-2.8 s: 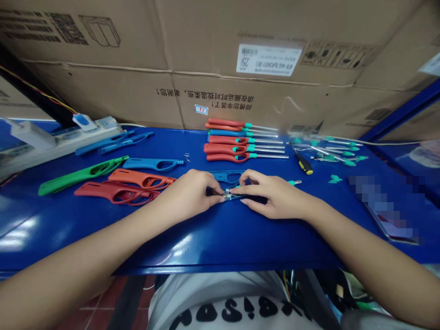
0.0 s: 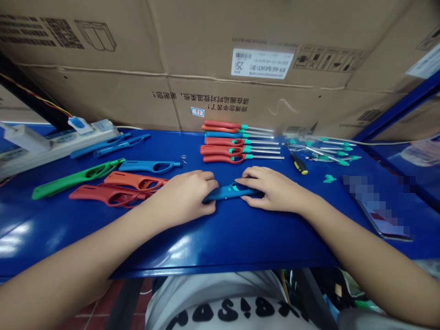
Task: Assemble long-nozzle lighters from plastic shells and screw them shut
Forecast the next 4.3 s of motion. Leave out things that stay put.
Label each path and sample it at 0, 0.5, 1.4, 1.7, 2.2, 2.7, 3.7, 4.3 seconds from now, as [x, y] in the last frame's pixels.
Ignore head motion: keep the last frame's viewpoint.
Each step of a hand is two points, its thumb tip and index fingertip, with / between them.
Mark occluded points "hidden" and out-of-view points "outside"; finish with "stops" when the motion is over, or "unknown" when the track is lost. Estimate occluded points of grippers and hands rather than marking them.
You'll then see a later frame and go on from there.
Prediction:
blue long-nozzle lighter body: [232, 195] [234, 186] [233, 188] [234, 181] [236, 185] [227, 175] [233, 184] [238, 188]
blue plastic shell half: [228, 191] [232, 184] [229, 186] [229, 180] [233, 184] [223, 175] [227, 183] [235, 188]
left hand: [212, 200]/[216, 195] [223, 188]/[218, 187] [230, 196]/[223, 189] [226, 192]/[221, 182] [223, 192]/[222, 185] [216, 181]/[214, 175] [227, 190]/[222, 195] [229, 198]/[233, 186]
right hand: [243, 198]/[235, 185] [244, 189]/[245, 187] [248, 187]/[237, 184] [252, 184]/[245, 175] [248, 187]/[245, 181] [266, 171]/[265, 169] [250, 187]/[244, 185] [249, 190]/[249, 190]

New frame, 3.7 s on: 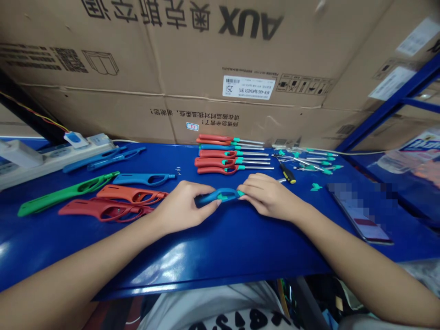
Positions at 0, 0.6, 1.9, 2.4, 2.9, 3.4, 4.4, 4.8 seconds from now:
blue long-nozzle lighter body: [225, 195] [230, 199] [238, 200] [240, 201] [230, 207] [230, 206] [245, 203] [245, 203]
blue plastic shell half: [220, 194] [228, 199] [231, 200] [234, 202] [228, 207] [228, 207] [238, 202] [238, 202]
black and yellow screwdriver: [287, 173] [287, 173] [291, 162] [272, 153] [201, 172] [197, 168] [262, 159] [264, 159]
left hand: [220, 201]/[216, 206] [222, 208]/[226, 197] [216, 206]/[223, 195] [218, 209]/[225, 199] [222, 215]/[227, 203] [223, 214]/[228, 204] [228, 198]/[227, 195] [226, 197]/[226, 200]
right hand: [242, 198]/[236, 196] [242, 200]/[242, 200] [287, 166]/[290, 160] [270, 153]/[268, 146] [203, 177]/[198, 168] [199, 172]/[195, 164] [267, 144]/[260, 156] [269, 143]/[261, 156]

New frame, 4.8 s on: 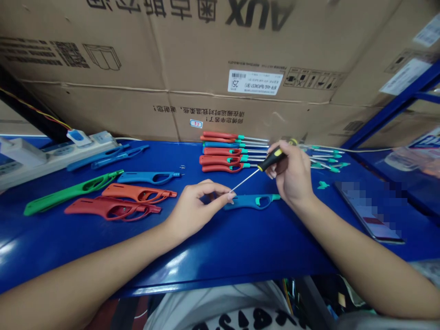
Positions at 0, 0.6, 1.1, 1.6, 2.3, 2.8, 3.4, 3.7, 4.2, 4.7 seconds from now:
blue long-nozzle lighter body: [253, 201] [252, 201] [247, 201] [245, 201] [243, 202] [243, 203] [244, 202] [244, 202] stops
black and yellow screwdriver: [275, 157] [262, 166] [256, 164] [258, 161] [252, 168] [250, 170] [244, 166] [234, 168] [234, 169] [241, 170]
left hand: [233, 195]/[234, 199] [241, 215]/[241, 216] [240, 213]/[239, 214] [231, 210]/[234, 194] [232, 212]/[232, 202] stops
right hand: [279, 140]/[270, 153] [250, 168]/[250, 150] [245, 183]/[250, 141] [246, 176]/[258, 134] [242, 185]/[248, 146] [239, 190]/[245, 149] [239, 182]/[235, 141] [233, 173]/[219, 151] [230, 174]/[219, 157] [239, 171]/[228, 152]

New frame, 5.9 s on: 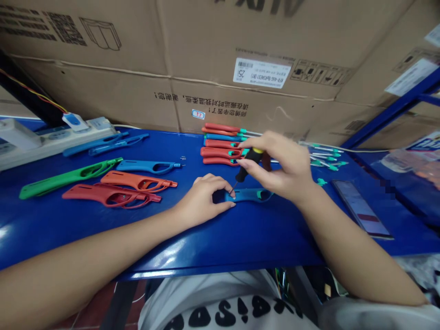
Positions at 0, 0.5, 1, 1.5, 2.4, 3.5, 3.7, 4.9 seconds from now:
right hand: [246, 161]/[236, 147] [249, 158]/[231, 142] [241, 166]/[233, 149] [248, 158]/[231, 139] [239, 170]/[234, 150] [244, 158]/[235, 145] [244, 158]/[232, 142] [241, 167]/[227, 153]

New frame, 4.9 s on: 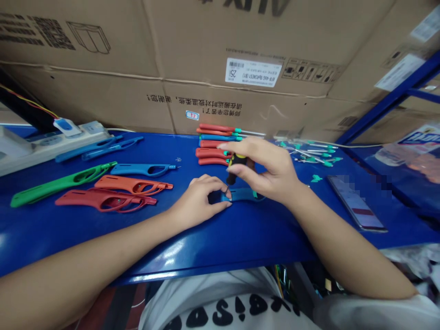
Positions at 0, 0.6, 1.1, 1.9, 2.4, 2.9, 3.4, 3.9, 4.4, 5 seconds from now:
blue long-nozzle lighter body: [244, 194] [244, 199] [235, 197] [225, 135] stops
blue plastic shell half: [239, 194] [239, 198] [227, 197] [219, 135] stops
black and yellow screwdriver: [236, 166] [230, 171] hidden [292, 149] [285, 155] stops
blue plastic shell half: [143, 170] [143, 170] [143, 170] [143, 170] [143, 170] [153, 159] [160, 150] [229, 191] [231, 179] [234, 186]
blue plastic shell half: hidden hidden hidden hidden hidden hidden hidden [227, 195] [227, 188] [234, 210]
left hand: [230, 202]/[229, 198] [230, 203]/[229, 192] [213, 206]/[221, 193] [208, 137]/[212, 135] [205, 132]/[207, 125] unknown
right hand: [233, 167]/[219, 154] [236, 170]/[218, 165] [291, 117]/[288, 110] [282, 151]/[282, 145] [276, 162]/[273, 153] [276, 153]/[275, 148] [278, 146]/[274, 143] [240, 201]/[240, 199] [248, 176]/[249, 179] [277, 151]/[276, 154]

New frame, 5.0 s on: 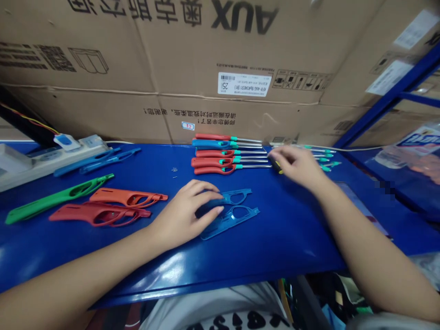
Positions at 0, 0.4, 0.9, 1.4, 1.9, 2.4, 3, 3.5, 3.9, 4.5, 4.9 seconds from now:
blue plastic shell half: [228, 221] [231, 216] [224, 209] [219, 209] stops
metal nozzle with wired igniter: hidden [305, 158] [297, 139] [243, 171] [236, 189] [241, 203] [243, 210] [242, 208] [236, 209] stops
left hand: [222, 210]/[226, 199] [221, 226]/[225, 215] [211, 215]/[215, 208] [207, 190]/[208, 164] [207, 195]/[212, 185] [212, 202]/[220, 198] [210, 204]/[220, 202] [211, 204]/[220, 205] [210, 205]/[219, 205] [208, 205]/[216, 205] [213, 201]/[217, 201]
right hand: [272, 158]/[271, 161] [298, 161]/[299, 159] [299, 146]/[299, 144] [249, 177]/[249, 174] [243, 191]/[238, 193] [247, 208]/[246, 207] [250, 214]/[253, 214] [250, 208]/[255, 216] [237, 211]/[238, 206] [236, 214]/[236, 213] [237, 216]/[235, 214]

